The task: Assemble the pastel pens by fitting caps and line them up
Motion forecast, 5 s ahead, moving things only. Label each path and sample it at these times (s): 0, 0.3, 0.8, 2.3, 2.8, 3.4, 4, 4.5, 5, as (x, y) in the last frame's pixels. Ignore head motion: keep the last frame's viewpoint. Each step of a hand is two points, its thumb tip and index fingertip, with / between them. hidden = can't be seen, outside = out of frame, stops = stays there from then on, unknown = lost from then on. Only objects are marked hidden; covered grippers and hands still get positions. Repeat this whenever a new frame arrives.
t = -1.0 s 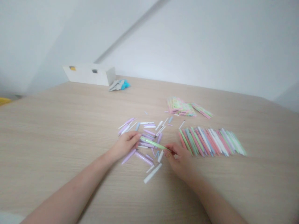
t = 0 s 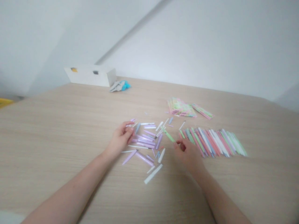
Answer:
green pen: (170, 137) (177, 138) (178, 140) (174, 138) (172, 136) stops
light blue pen barrel: (137, 129) (137, 129) (137, 129) (137, 129) (149, 136) (158, 145) (160, 145) (156, 147) (151, 141)
left hand: (136, 128)/(135, 124) (133, 126)/(132, 124) (133, 130)/(135, 127) (131, 135)/(134, 134) (144, 140)/(149, 138) (151, 156)/(155, 144) (150, 147)/(152, 148) (151, 150)/(156, 146) (147, 141)/(149, 143)
right hand: (176, 144)/(176, 145) (181, 146)/(182, 149) (181, 148)/(183, 150) (174, 149)/(173, 146) (169, 147)/(166, 140) (168, 146)/(166, 144) (169, 148)/(168, 144) (164, 149)/(162, 147) (170, 149)/(163, 147)

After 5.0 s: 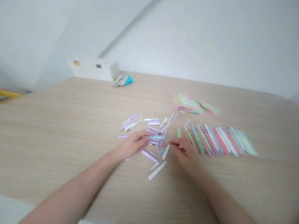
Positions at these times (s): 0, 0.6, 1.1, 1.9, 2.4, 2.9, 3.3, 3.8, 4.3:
light blue pen barrel: (156, 138) (151, 129) (149, 128) (146, 125) (148, 130) (153, 137) (156, 143) (150, 147) (148, 136)
white ink refill: (146, 144) (146, 144) (143, 144) (161, 136) (170, 134) (166, 139) (168, 142) (159, 147) (157, 133)
left hand: (151, 138)/(154, 139) (146, 130)/(146, 133) (143, 128)/(144, 131) (140, 126)/(142, 127) (142, 129)/(144, 130) (147, 136)/(150, 136) (151, 144)/(155, 144) (154, 151)/(161, 151) (150, 138)/(155, 135)
right hand: (175, 146)/(168, 144) (169, 151)/(162, 149) (150, 145)/(149, 146) (171, 140)/(168, 139) (182, 137)/(181, 135) (176, 139)/(175, 139) (174, 141)/(173, 143) (166, 146)/(166, 146) (170, 149)/(162, 149)

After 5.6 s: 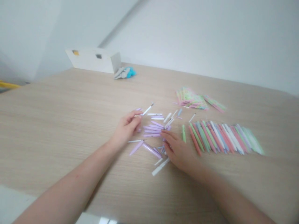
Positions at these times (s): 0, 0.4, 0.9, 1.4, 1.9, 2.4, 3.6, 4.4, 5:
light blue pen barrel: (140, 116) (138, 115) (138, 116) (139, 116) (144, 120) (143, 120) (142, 120) (149, 127) (150, 129)
white ink refill: (148, 110) (145, 109) (146, 109) (147, 110) (151, 116) (150, 115) (150, 115) (158, 124) (158, 126)
long white pen barrel: (161, 167) (161, 167) (161, 167) (161, 167) (161, 167) (161, 167) (164, 143) (156, 148) (156, 148)
tapered white pen barrel: (172, 150) (172, 150) (172, 150) (172, 150) (172, 150) (172, 150) (172, 150) (174, 155) (176, 156)
purple pen barrel: (152, 151) (152, 151) (152, 151) (152, 151) (152, 151) (148, 143) (151, 144) stops
left hand: (144, 116)/(145, 115) (142, 115)/(143, 113) (142, 116)/(143, 114) (143, 117)/(144, 116) (147, 122)/(148, 120) (146, 121)/(147, 119) (146, 121)/(147, 120) (152, 129)/(154, 126) (152, 131)/(153, 129)
right hand: (166, 142)/(159, 134) (159, 143)/(152, 137) (164, 143)/(159, 141) (171, 128)/(166, 127) (181, 149)/(172, 148) (164, 167)/(154, 153) (175, 149)/(172, 148) (186, 160)/(177, 153) (189, 151)/(181, 143)

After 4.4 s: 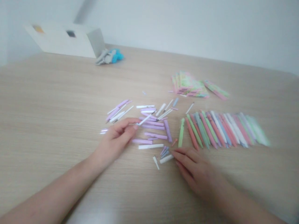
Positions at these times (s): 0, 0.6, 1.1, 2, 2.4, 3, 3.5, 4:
light blue pen barrel: (135, 124) (137, 127) (139, 130) (151, 149) (149, 160) (151, 167) stops
white ink refill: (146, 119) (147, 122) (149, 124) (166, 147) (170, 160) (172, 170) stops
purple pen barrel with clip: (168, 131) (168, 131) (166, 132) (174, 133) stops
left hand: (138, 127)/(141, 122) (139, 129)/(141, 125) (140, 132)/(143, 129) (152, 150)/(160, 148) (157, 162)/(165, 165) (156, 171)/(163, 173) stops
right hand: (181, 161)/(171, 153) (186, 151)/(176, 141) (174, 154)/(163, 145) (177, 138)/(167, 126) (160, 149)/(148, 135) (162, 132)/(157, 128) (161, 122)/(155, 118) (158, 138)/(146, 131)

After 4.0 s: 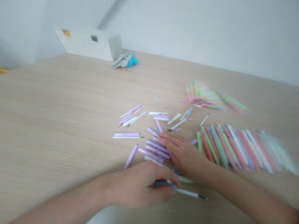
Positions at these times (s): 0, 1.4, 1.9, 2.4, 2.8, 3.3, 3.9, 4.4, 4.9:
light blue pen barrel: (165, 185) (164, 185) (163, 171) (167, 168) (165, 171) (163, 175) stops
white ink refill: (189, 194) (189, 193) (186, 173) (185, 171) (187, 175) (186, 179) (187, 183) stops
tapered white pen barrel: (185, 179) (185, 179) (183, 200) (182, 221) (179, 143) (170, 143) stops
left hand: (172, 192)/(178, 195) (171, 191)/(176, 193) (173, 176)/(177, 178) (173, 173)/(177, 176) (173, 176)/(177, 178) (172, 179)/(176, 182) (172, 184)/(177, 185) (170, 185)/(179, 183) (170, 185)/(178, 184)
right hand: (170, 150)/(158, 140) (189, 117)/(182, 116) (213, 159)/(208, 161) (184, 217)/(181, 210) (181, 147)/(179, 145) (168, 126)/(162, 117) (170, 117)/(159, 111) (144, 130)/(133, 123) (145, 120)/(133, 114)

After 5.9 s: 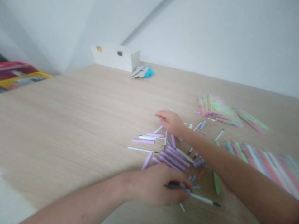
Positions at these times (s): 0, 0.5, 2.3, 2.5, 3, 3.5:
white ink refill: (204, 200) (202, 197) (198, 194) stops
left hand: (186, 199)/(193, 197) (187, 196)/(194, 196) (184, 189)/(186, 191) (185, 190)/(187, 193) (183, 190)/(188, 193) (185, 191)/(188, 196)
right hand: (161, 119)/(154, 117) (153, 116)/(152, 117) (193, 119)/(191, 117) (188, 121)/(189, 116) (195, 121)/(190, 120) (190, 122)/(187, 122)

